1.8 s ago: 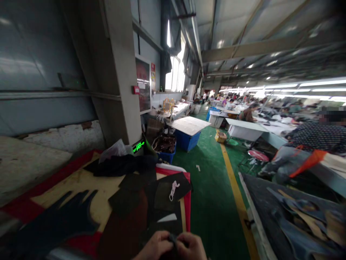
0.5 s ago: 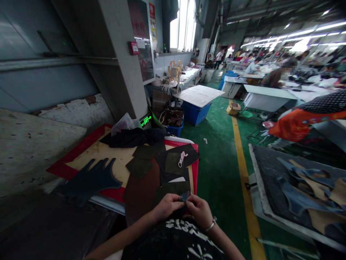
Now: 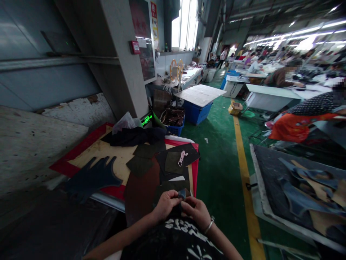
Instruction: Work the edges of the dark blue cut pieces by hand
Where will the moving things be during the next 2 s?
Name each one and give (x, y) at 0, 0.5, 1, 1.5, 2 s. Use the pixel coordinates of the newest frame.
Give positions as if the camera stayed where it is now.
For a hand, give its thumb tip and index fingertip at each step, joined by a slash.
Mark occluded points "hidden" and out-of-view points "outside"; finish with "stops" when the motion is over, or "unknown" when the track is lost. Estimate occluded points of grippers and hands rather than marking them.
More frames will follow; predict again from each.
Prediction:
dark blue cut piece: (182, 196) (182, 196) (175, 193) (175, 192) (183, 196)
left hand: (183, 200)/(182, 202) (183, 201)/(182, 203) (174, 192)/(173, 198) (174, 191)/(171, 196) (181, 198)/(177, 202)
right hand: (183, 202)/(183, 204) (183, 199)/(185, 206) (180, 193)/(179, 202) (175, 195)/(178, 201) (181, 199)/(180, 208)

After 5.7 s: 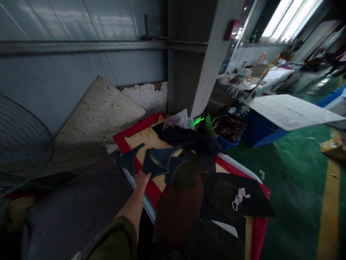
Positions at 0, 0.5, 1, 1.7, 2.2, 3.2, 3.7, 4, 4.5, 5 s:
dark blue cut piece: hidden (164, 170) outside outside outside outside outside outside outside outside

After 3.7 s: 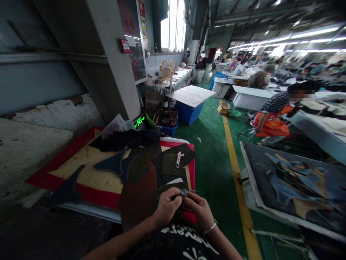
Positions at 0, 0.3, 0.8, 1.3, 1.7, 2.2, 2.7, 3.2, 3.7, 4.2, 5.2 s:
dark blue cut piece: (184, 196) (181, 196) (181, 199) (187, 199) (202, 202) (206, 210) (181, 197) (184, 192) (180, 191) (176, 198) (184, 205)
left hand: (181, 197)/(186, 199) (180, 198)/(183, 200) (182, 198)/(181, 203) (187, 199)/(184, 206) (188, 221)/(193, 208) (189, 206)/(187, 211) (184, 183)/(184, 184) (183, 195)/(185, 193) (179, 194)/(182, 190) (176, 198)/(179, 198) (184, 211)/(183, 214)
right hand: (185, 198)/(181, 194) (185, 198)/(183, 198) (185, 201)/(187, 208) (186, 203)/(185, 212) (207, 193)/(205, 199) (236, 181)/(230, 189) (190, 213)/(191, 213) (185, 189)/(188, 198) (183, 188)/(183, 198) (180, 198)/(179, 201) (186, 208)/(193, 221)

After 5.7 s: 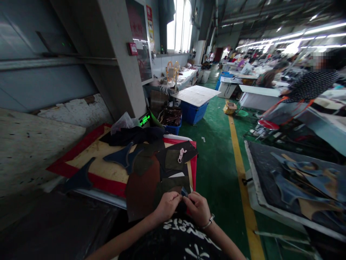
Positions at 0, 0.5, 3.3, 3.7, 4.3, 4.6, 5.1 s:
dark blue cut piece: (120, 157) (120, 157) (121, 152) (131, 165) (176, 170) (180, 169) (188, 174)
left hand: (182, 197)/(181, 205) (182, 197)/(179, 206) (109, 152)/(108, 154) (129, 167)/(128, 168) (159, 176)/(167, 174) (176, 166)/(178, 166) (186, 177)/(186, 178)
right hand: (185, 197)/(192, 207) (184, 197)/(185, 210) unknown

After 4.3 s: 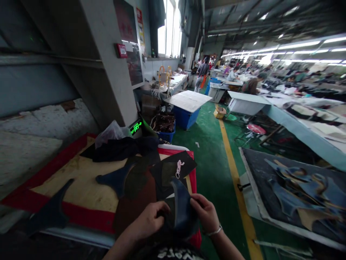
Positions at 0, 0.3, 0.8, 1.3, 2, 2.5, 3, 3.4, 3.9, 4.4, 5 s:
dark blue cut piece: (183, 209) (198, 214) (219, 231) (220, 246) (208, 238) (196, 234) (182, 248) outside outside outside outside
left hand: (161, 221)/(172, 216) (183, 205)/(185, 201) (198, 221)/(198, 221) (196, 228)/(198, 230) (192, 225)/(196, 227) (185, 225)/(187, 218) (181, 222)/(182, 231) (184, 229)/(183, 236) (187, 238)/(188, 239) (192, 245)/(192, 253) (199, 253)/(201, 259)
right hand: (191, 202)/(189, 199) (203, 217)/(199, 214) (213, 228)/(207, 219) (211, 234)/(208, 228) (205, 227)/(204, 224) (193, 229)/(190, 226) (193, 227)/(190, 226) (190, 234)/(188, 237) (192, 239)/(191, 245) (197, 244)/(191, 238) (203, 249)/(197, 242)

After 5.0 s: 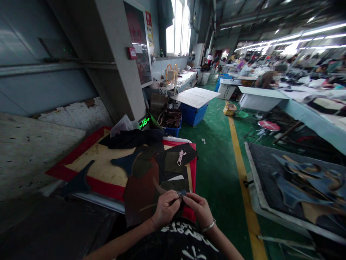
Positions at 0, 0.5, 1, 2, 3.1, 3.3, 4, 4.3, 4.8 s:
dark blue cut piece: (181, 196) (182, 198) (178, 195) (163, 180) (174, 181) (177, 181) (183, 183) (185, 185) (185, 190)
left hand: (181, 199)/(183, 204) (181, 197)/(180, 204) (178, 193)/(174, 202) (161, 162)/(166, 167) (174, 181)/(176, 186) (177, 182)/(180, 187) (182, 184)/(184, 189) (185, 189)/(186, 191) (185, 189)/(182, 197)
right hand: (185, 198)/(182, 196) (184, 199)/(186, 205) (177, 197)/(175, 204) unknown

